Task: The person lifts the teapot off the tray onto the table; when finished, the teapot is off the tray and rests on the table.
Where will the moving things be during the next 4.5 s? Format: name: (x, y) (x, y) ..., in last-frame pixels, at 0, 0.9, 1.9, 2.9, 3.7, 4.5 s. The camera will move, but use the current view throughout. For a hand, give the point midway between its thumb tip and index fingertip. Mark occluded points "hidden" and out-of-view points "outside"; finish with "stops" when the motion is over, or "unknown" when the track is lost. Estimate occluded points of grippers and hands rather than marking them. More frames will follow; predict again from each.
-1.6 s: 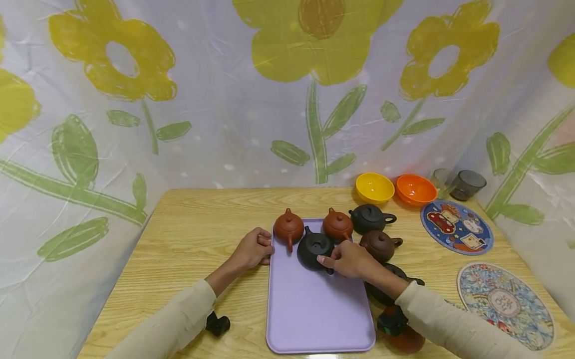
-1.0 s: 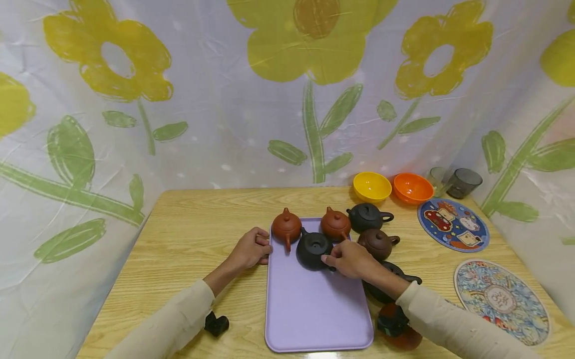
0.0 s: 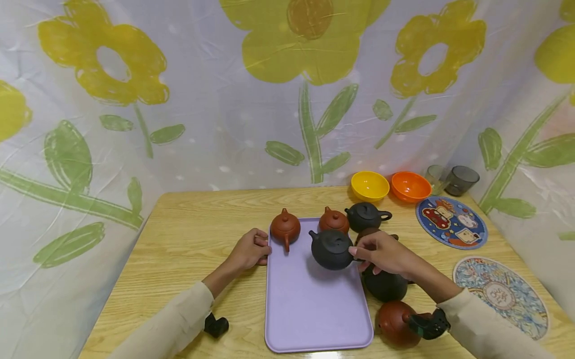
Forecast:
black clay teapot: (332, 249) (380, 237) (416, 224) (410, 230) stops
right hand: (344, 254) (396, 236) (429, 229) (418, 231) (420, 213) (316, 229)

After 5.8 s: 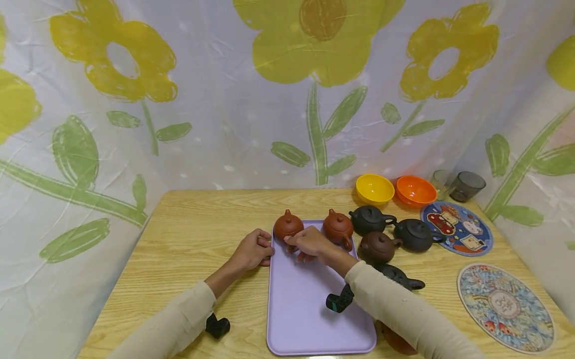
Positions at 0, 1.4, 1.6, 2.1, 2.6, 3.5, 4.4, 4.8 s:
squat red clay teapot: (288, 228) (309, 230) (319, 231) (352, 235) (385, 244) (421, 258) stops
right hand: (281, 244) (319, 242) (330, 243) (364, 245) (400, 252) (436, 263) stops

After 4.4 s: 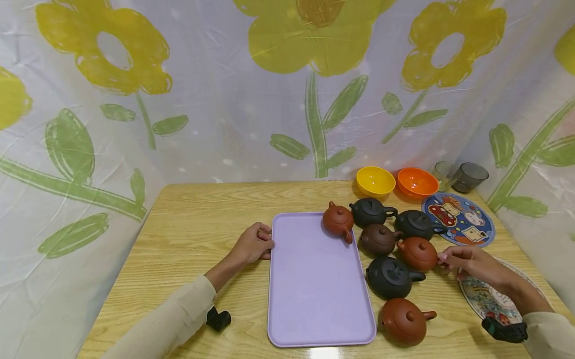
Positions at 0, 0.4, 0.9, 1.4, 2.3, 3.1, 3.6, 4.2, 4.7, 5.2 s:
round red clay teapot: (338, 221) (338, 221) (338, 221) (338, 221) (331, 222) (326, 224) (324, 223) (322, 226) (333, 224) (354, 223)
right hand: (432, 258) (432, 256) (419, 235) (362, 223) (332, 215) (328, 232) (326, 234) (327, 233) (339, 231) (362, 233)

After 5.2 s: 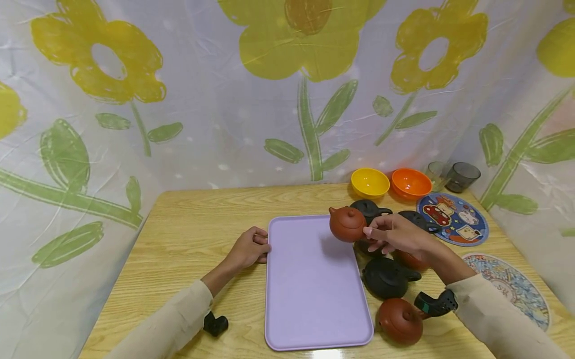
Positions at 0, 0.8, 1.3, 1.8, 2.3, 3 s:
round red clay teapot: (348, 224) (395, 250) (429, 272) (435, 284) (441, 295) (439, 294)
right hand: (357, 234) (410, 258) (447, 278) unknown

